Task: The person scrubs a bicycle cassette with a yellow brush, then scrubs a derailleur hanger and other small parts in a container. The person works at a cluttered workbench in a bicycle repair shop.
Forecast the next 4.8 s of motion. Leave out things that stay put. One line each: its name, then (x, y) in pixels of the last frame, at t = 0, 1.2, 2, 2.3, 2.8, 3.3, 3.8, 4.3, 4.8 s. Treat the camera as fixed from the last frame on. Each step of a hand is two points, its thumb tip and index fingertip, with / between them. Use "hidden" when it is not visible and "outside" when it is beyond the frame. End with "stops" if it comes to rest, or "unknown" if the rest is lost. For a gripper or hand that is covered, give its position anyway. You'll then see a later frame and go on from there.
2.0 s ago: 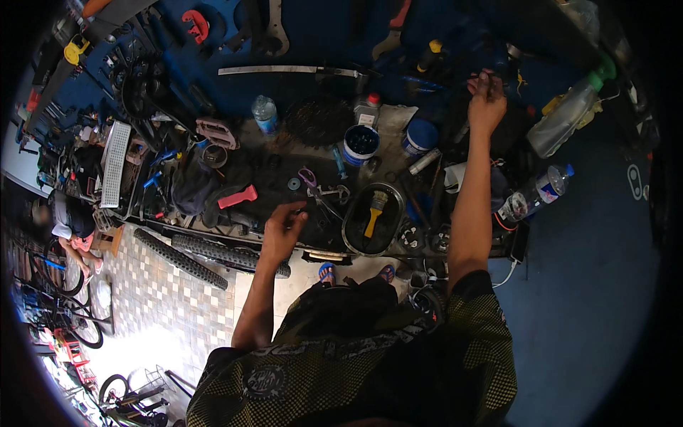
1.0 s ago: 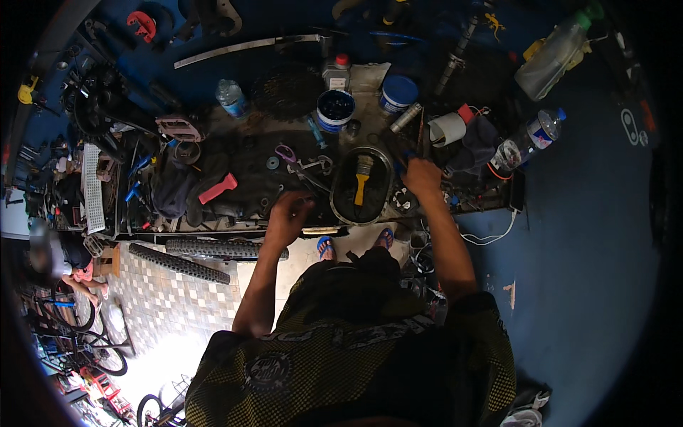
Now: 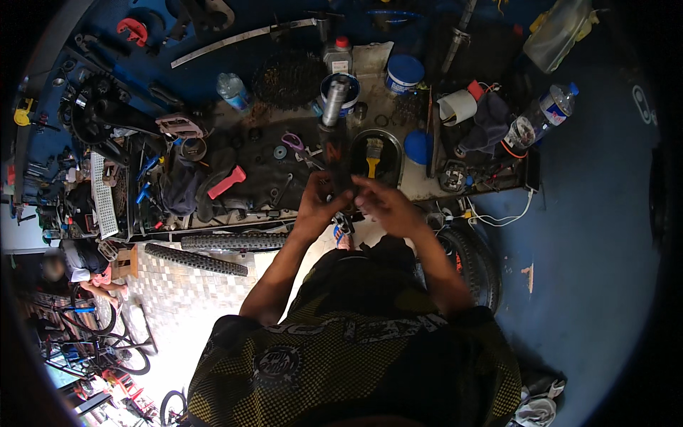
black crank arm with silver spindle and pedal: (334, 147) (352, 171) (359, 165) (358, 161) (363, 163) stops
yellow-handled brush: (374, 159) (376, 175) (402, 150) (405, 144) (406, 155) (390, 143) (388, 161) (389, 138) (389, 157)
left hand: (349, 193)/(335, 175) (348, 212)/(338, 188) (362, 199)/(351, 187) (362, 192)/(350, 179) (372, 196)/(357, 178) (376, 204)/(359, 183) (378, 201)/(358, 181) (381, 210)/(364, 184) (380, 209)/(364, 182)
right hand: (358, 204)/(352, 183) (384, 177)/(371, 173) (398, 155)/(400, 148) (398, 147)/(404, 144) (390, 151)/(398, 150) (379, 140)/(385, 134) (377, 159)/(384, 154) (379, 138)/(387, 133) (377, 158)/(382, 151)

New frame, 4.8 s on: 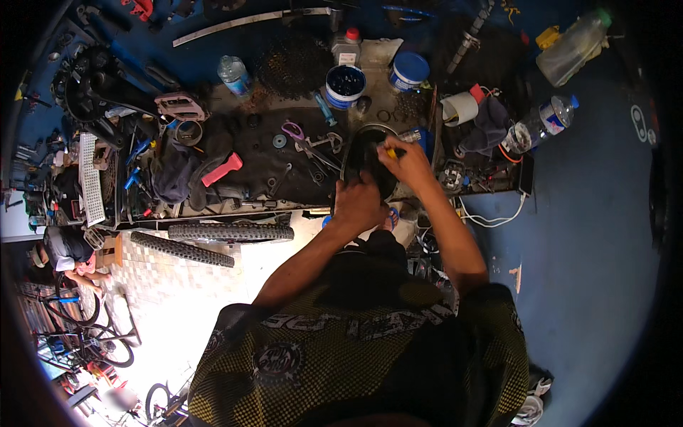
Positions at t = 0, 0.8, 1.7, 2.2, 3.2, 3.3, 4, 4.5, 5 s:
black crank arm with silver spindle and pedal: (368, 156) (356, 160) (361, 156) (361, 155) (371, 158) (368, 159) (377, 160) (367, 161) (360, 168)
yellow-handled brush: (391, 153) (382, 162) (355, 127) (378, 123) (422, 165) (420, 171) (413, 184) (410, 175) (396, 172)
left hand: (378, 204)/(363, 176) (354, 196)/(344, 179) (362, 203)/(357, 190) (365, 200)/(356, 180) (339, 158)/(350, 172) (334, 155)/(349, 170) (341, 161)/(360, 175) (348, 172)/(359, 183) (335, 185)/(338, 190)
right hand: (378, 153)/(382, 146) (366, 164)/(371, 163) (357, 141)/(369, 132) (371, 136)/(385, 130) (412, 157)/(412, 156) (409, 161)/(407, 160) (406, 174)/(407, 169) (401, 171)/(403, 166) (388, 169)/(394, 166)

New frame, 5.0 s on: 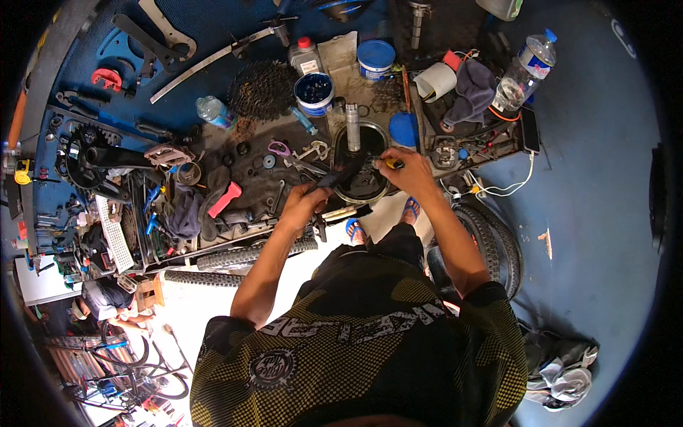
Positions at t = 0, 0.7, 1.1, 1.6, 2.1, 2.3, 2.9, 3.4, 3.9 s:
yellow-handled brush: (387, 163) (392, 153) (377, 166) (381, 166) (386, 159) (381, 133) (368, 133) (370, 157) (380, 129)
left hand: (328, 191)/(332, 195) (322, 183)/(329, 192) (328, 185)/(332, 191) (345, 192)/(336, 195) (329, 185)/(334, 191) (334, 187)/(332, 192) (351, 191)/(339, 192) stops
right hand: (378, 163)/(385, 158) (378, 151)/(386, 155) (367, 161)/(372, 160) (371, 162)/(378, 160) (373, 155)/(379, 158) (369, 130)/(375, 128) (357, 134)/(360, 131) (360, 158)/(360, 150) (367, 133)/(369, 123)

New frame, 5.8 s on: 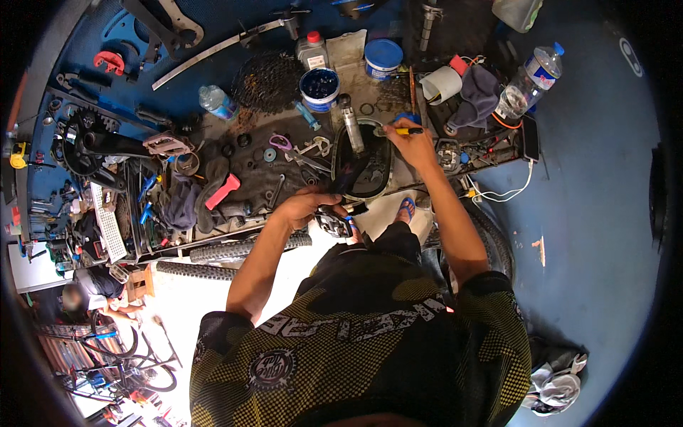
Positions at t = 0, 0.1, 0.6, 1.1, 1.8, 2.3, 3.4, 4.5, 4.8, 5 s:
black crank arm with silver spindle and pedal: (352, 169) (353, 167) (324, 152) (327, 134) (334, 143) (337, 143) (346, 112) (341, 114) (339, 114) (340, 120)
yellow-handled brush: (398, 130) (393, 122) (398, 115) (395, 124) (401, 133) (387, 148) (375, 136) (377, 168) (369, 160) (353, 127)
left hand: (339, 194)/(343, 198) (344, 190)/(346, 197) (327, 192)/(321, 183) (299, 158)/(294, 148) (310, 168)/(304, 155) (308, 162)/(304, 153) (324, 118)/(325, 106) (312, 124)/(315, 109) (314, 126)/(315, 112) (324, 124)/(322, 113)
right hand: (382, 130)/(393, 132) (377, 121)/(387, 124) (383, 114)/(389, 123) (378, 117)/(379, 125) (385, 126)/(392, 137) (372, 148)/(379, 145) (364, 139)/(369, 136) (365, 170)/(372, 165) (369, 164)/(370, 152) (361, 139)/(352, 127)

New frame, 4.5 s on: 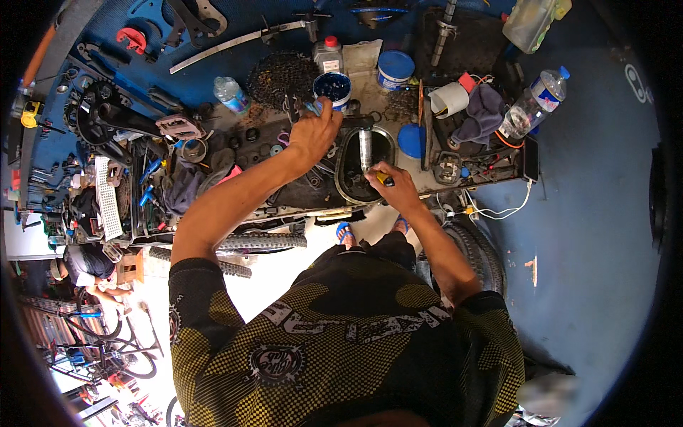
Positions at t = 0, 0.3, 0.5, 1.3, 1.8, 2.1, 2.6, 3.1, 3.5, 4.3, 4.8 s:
black crank arm with silver spindle and pedal: (350, 121) (348, 120) (349, 127) (348, 120) (322, 134) (322, 135) (327, 134) (319, 139) (320, 137) (322, 137) (331, 128)
yellow-handled brush: (380, 177) (373, 168) (360, 135) (366, 165) (398, 151) (390, 155) (395, 153) (386, 135) (391, 147) (385, 156) (373, 175)
left hand: (321, 127)/(326, 113) (323, 129)/(326, 116) (333, 128)/(332, 118) (325, 130)/(328, 117) (299, 161)/(297, 144) (303, 163)/(298, 144) (305, 161)/(301, 143) (304, 169)/(299, 153) (305, 167)/(302, 151) (307, 168)/(303, 151) (309, 155)/(305, 131)
right hand: (368, 178)/(375, 173) (372, 172)/(374, 161) (367, 146)/(360, 135) (372, 170)/(360, 157) (389, 155)/(390, 147) (378, 154)/(382, 150) (383, 152)/(389, 150) (373, 140)/(384, 142) (376, 146)/(385, 147) (377, 157)/(379, 150) (383, 181)/(366, 170)

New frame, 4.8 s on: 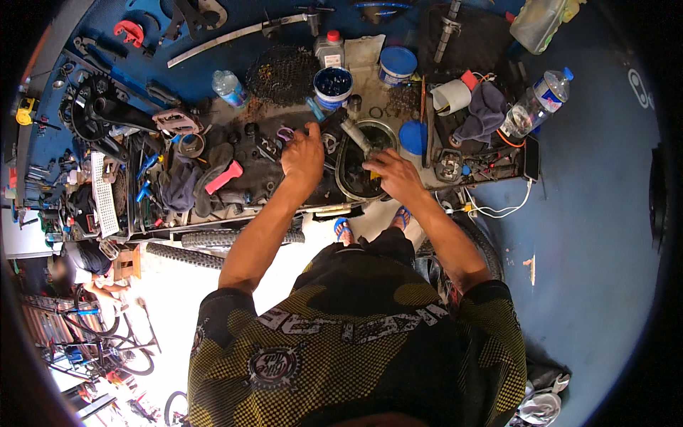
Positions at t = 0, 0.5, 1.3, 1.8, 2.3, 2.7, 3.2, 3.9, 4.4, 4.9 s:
black crank arm with silver spindle and pedal: (331, 123) (336, 117) (335, 121) (329, 152) (335, 177) (338, 178) (336, 174) (339, 176) (343, 175) (345, 180)
yellow-handled brush: (374, 171) (374, 166) (386, 164) (383, 155) (385, 133) (373, 146) (384, 140) (394, 141) (373, 135) (386, 168)
left hand: (309, 150)/(304, 126) (312, 146)/(310, 119) (308, 147)/(311, 122) (316, 164)/(316, 141) (312, 167)/(322, 156) (322, 165)/(327, 159) (318, 164)/(325, 154) (322, 165)/(329, 156) stops
right hand: (384, 177)/(366, 166) (380, 172)/(365, 159) (382, 166)/(377, 155) (381, 160)/(379, 150) (381, 136)/(381, 131) (367, 154)/(367, 148) (378, 145)/(378, 140) (382, 149)/(383, 145) (370, 144)/(375, 137) (376, 173)/(375, 165)

